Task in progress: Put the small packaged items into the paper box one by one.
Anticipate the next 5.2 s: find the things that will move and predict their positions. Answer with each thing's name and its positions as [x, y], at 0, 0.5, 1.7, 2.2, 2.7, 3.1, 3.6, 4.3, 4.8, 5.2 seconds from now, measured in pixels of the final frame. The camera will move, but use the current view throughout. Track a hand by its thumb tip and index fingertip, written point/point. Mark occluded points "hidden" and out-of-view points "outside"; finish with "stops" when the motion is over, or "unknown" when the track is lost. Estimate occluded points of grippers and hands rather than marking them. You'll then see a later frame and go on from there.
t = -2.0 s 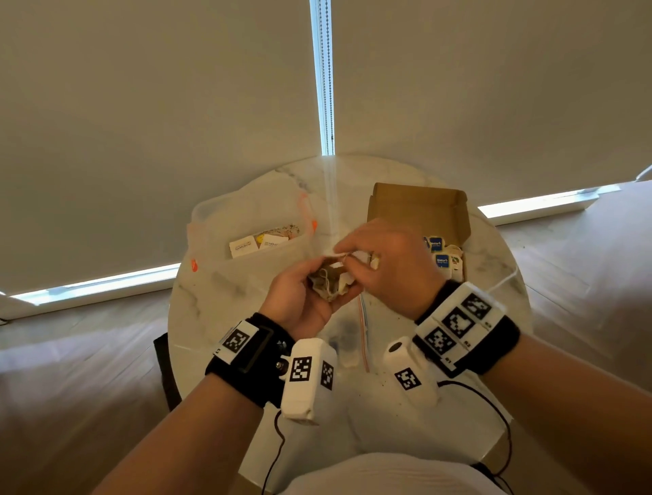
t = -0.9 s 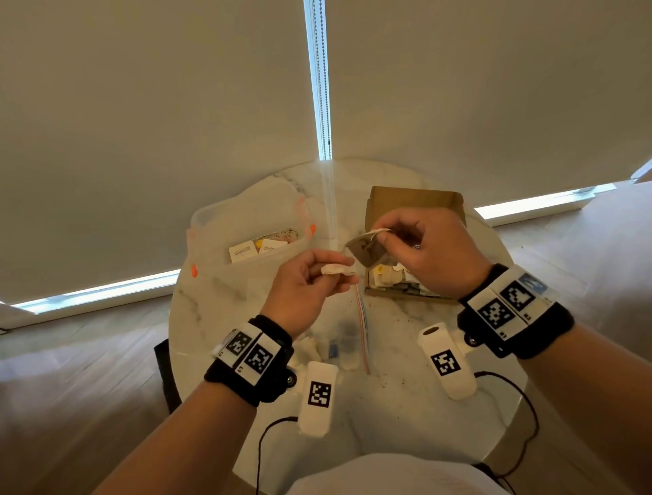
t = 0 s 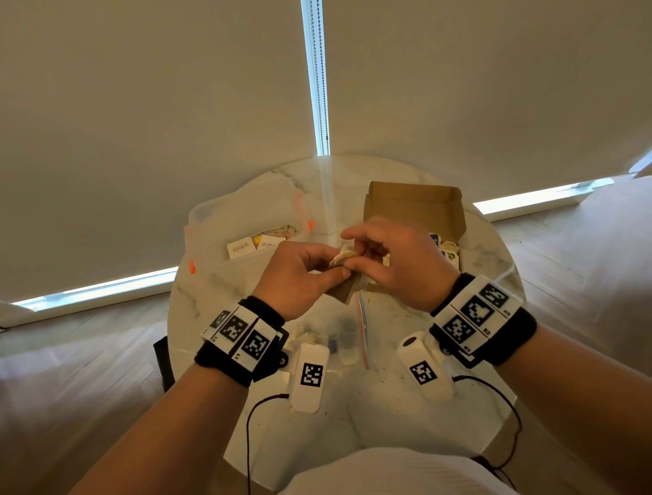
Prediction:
brown tea bag: [344, 280] [398, 205] [414, 254] stops
clear zip bag with red and blue seal: [328, 327] [328, 327] [317, 314] [324, 305] [323, 307] [305, 312] [306, 310] [339, 336] stops
bunch of tea bags: [328, 342] [328, 342] [328, 342] [326, 326] [332, 322] [322, 320] [338, 322] [370, 272] [329, 295] [334, 300]
left hand: [347, 269]/[354, 259] [336, 255]/[342, 245] [274, 333]/[247, 318] [288, 317]/[288, 320] [284, 311]/[285, 315] [275, 309]/[277, 311] [264, 305]/[265, 308] [326, 257]/[328, 264] [317, 262]/[355, 275] [324, 272]/[353, 272]
right hand: [346, 263]/[341, 235] [409, 193]/[409, 187] [371, 317]/[360, 316] [370, 312]/[369, 319] [374, 320]/[361, 323] [342, 353]/[312, 325] [344, 338]/[338, 335] [360, 281]/[351, 259] [326, 325]/[317, 274] [332, 309]/[324, 281]

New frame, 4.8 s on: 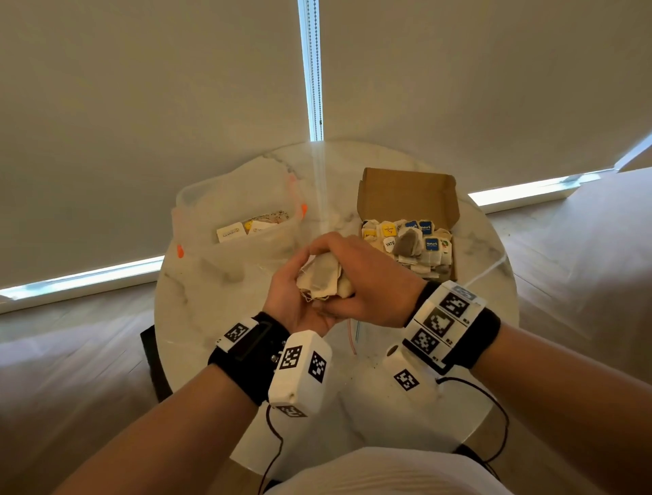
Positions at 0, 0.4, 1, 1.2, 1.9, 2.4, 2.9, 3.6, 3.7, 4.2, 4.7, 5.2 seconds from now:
bunch of tea bags: [323, 278] [328, 283] [325, 293] [325, 294] [330, 294] [323, 289] [308, 289] [326, 289] [326, 286] [320, 281] [327, 278] [327, 277]
tea bag with yellow tag: hidden hidden hidden hidden [373, 239] [353, 292] [366, 246] [360, 297] [360, 292] [445, 212] [437, 237] [433, 241]
left hand: [310, 245]/[350, 257] [317, 255]/[348, 255] [325, 255]/[352, 264] [332, 255]/[351, 265] [328, 264]/[352, 264] [325, 262]/[346, 255] [312, 266]/[324, 261] [351, 283]/[352, 284] [348, 280]/[351, 279] [338, 264]/[340, 263] [341, 263]/[344, 264] [313, 229]/[341, 243]
right hand: [319, 308]/[311, 256] [326, 291]/[318, 263] [327, 262]/[318, 260] [322, 282]/[311, 271] [375, 222]/[369, 224] [355, 284]/[343, 282] [381, 245]/[372, 239] [355, 290]/[344, 288] [357, 280]/[341, 278] [447, 202]/[448, 199] [432, 237]/[430, 231] [343, 259]/[338, 250]

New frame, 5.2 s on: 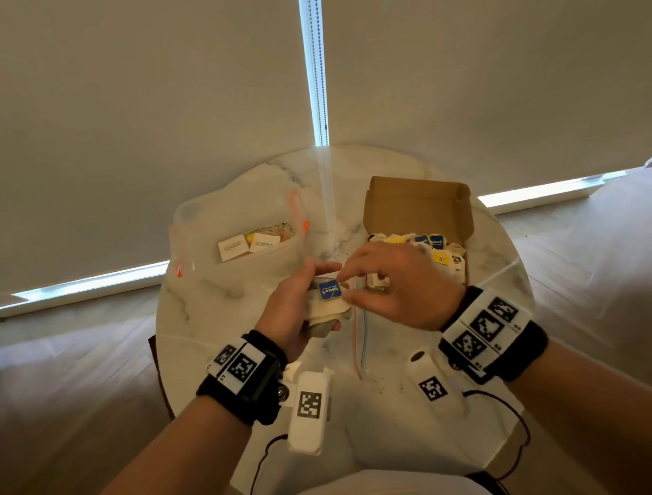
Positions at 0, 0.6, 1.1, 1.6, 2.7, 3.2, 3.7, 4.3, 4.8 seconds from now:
bunch of tea bags: [327, 309] [312, 338] [293, 326] [323, 295] [308, 279] [318, 276] [312, 302] [312, 316] [311, 316]
tea bag with blue tag: [329, 293] [312, 320] [377, 292] [364, 281] [348, 248] [356, 237] [361, 261] [350, 284] [362, 274]
left hand: [312, 257]/[343, 270] [300, 271]/[336, 296] [312, 299]/[310, 304] [355, 272]/[357, 268] [331, 231]/[337, 228] [341, 220]/[345, 218] [346, 246]/[351, 250] [336, 265]/[340, 271] [341, 268]/[347, 252]
right hand: [343, 294]/[338, 281] [328, 324]/[314, 316] [376, 271]/[367, 263] [370, 268]/[364, 258] [351, 283]/[344, 273] [348, 317]/[331, 310] [359, 279]/[354, 281] [361, 257]/[351, 250] [369, 269]/[366, 264]

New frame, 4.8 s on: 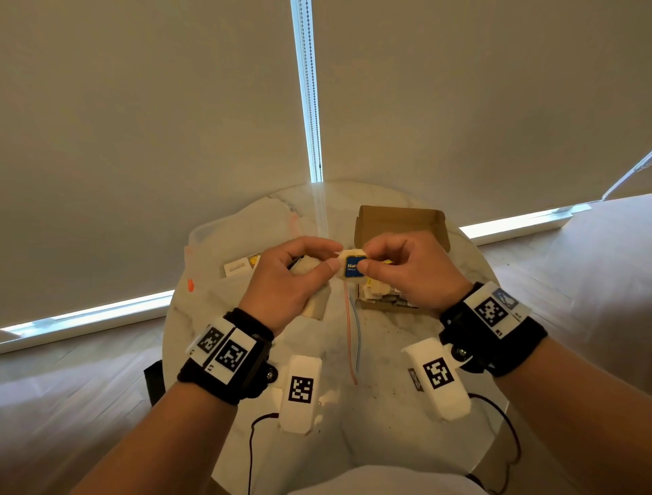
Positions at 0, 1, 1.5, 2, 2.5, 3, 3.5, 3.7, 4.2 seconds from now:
bunch of tea bags: [314, 298] [310, 288] [311, 279] [316, 283] [317, 286] [314, 288] [313, 282] [314, 280] [310, 291]
tea bag with yellow tag: hidden [318, 280] [347, 271] [352, 270] [370, 238] [397, 270] [379, 272] stops
left hand: [336, 260]/[340, 247] [310, 240]/[330, 251] [310, 244]/[329, 250] [314, 247]/[334, 249] [316, 251]/[335, 253] [312, 255]/[329, 260] [309, 254]/[325, 259] [308, 250]/[324, 256] [298, 241]/[329, 257]
right hand: [358, 263]/[356, 259] [324, 281]/[323, 277] [356, 267]/[351, 263] [360, 266]/[357, 261] [379, 242]/[379, 227] [405, 269]/[403, 267] [386, 267]/[383, 268] [376, 259]/[373, 255] [314, 299]/[308, 276]

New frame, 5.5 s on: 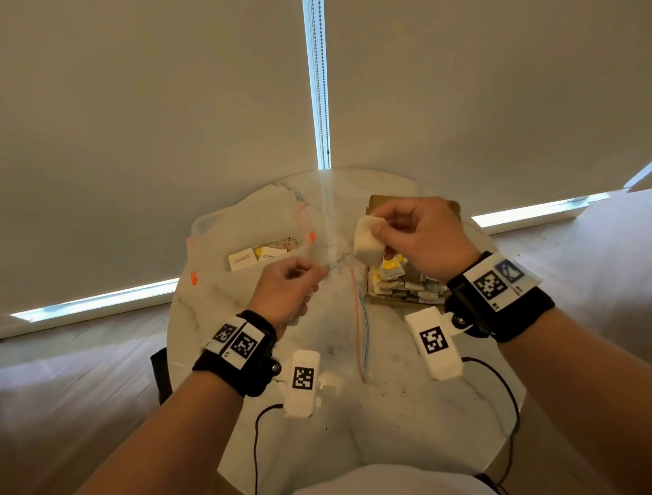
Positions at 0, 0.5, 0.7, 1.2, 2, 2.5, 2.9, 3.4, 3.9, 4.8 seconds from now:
tea bag with blue tag: [369, 240] [352, 262] [349, 261] [347, 272] [345, 249] [347, 246] [353, 262] [351, 280] [353, 274] hidden
left hand: [325, 266]/[322, 273] [338, 248]/[338, 245] [349, 249]/[350, 237] [342, 254]/[340, 248] [333, 236]/[333, 234] [334, 230]/[334, 228] [342, 245]/[343, 243] [340, 270]/[341, 272] [338, 257]/[340, 257] [300, 223]/[346, 265]
right hand: [372, 224]/[367, 220] [364, 253]/[363, 252] [354, 252]/[351, 248] [349, 261]/[343, 252] [346, 304]/[341, 302] [362, 309]/[345, 300] [360, 269]/[356, 268] [346, 242]/[342, 234] [364, 279]/[358, 260] [325, 290]/[314, 280]

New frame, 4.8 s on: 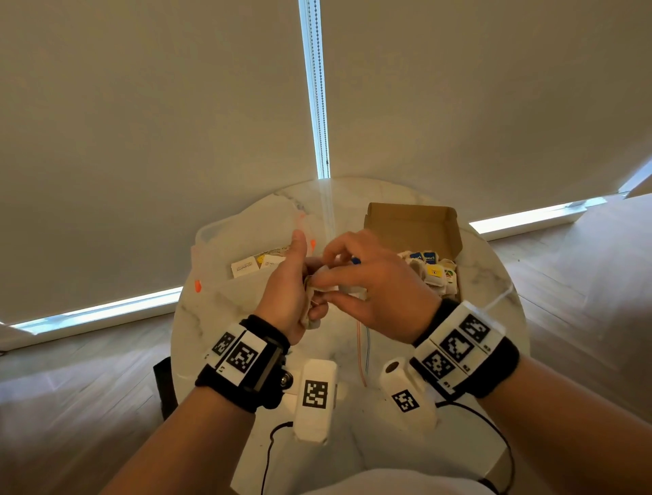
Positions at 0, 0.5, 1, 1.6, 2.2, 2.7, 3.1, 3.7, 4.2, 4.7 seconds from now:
tea bag with yellow tag: hidden [325, 290] [379, 262] [360, 261] [415, 226] [419, 265] [421, 265] [421, 265] [421, 265] hidden
tea bag with blue tag: hidden hidden hidden hidden hidden [320, 265] [325, 261] [345, 243] [341, 235] [331, 242]
left hand: [299, 230]/[343, 269] [306, 232]/[347, 274] [355, 251]/[363, 261] [360, 249]/[366, 249] [337, 225]/[352, 238] [323, 218]/[336, 224] [325, 214]/[340, 219] [332, 231]/[337, 228] [327, 222]/[332, 219] [324, 230]/[326, 230]
right hand: [323, 293]/[313, 284] [332, 282]/[323, 280] [366, 258]/[369, 257] [364, 262]/[363, 249] [418, 231]/[428, 215] [417, 256]/[421, 252] [327, 261]/[333, 256] [340, 263]/[338, 245] [344, 289]/[337, 291] [357, 301]/[356, 294]

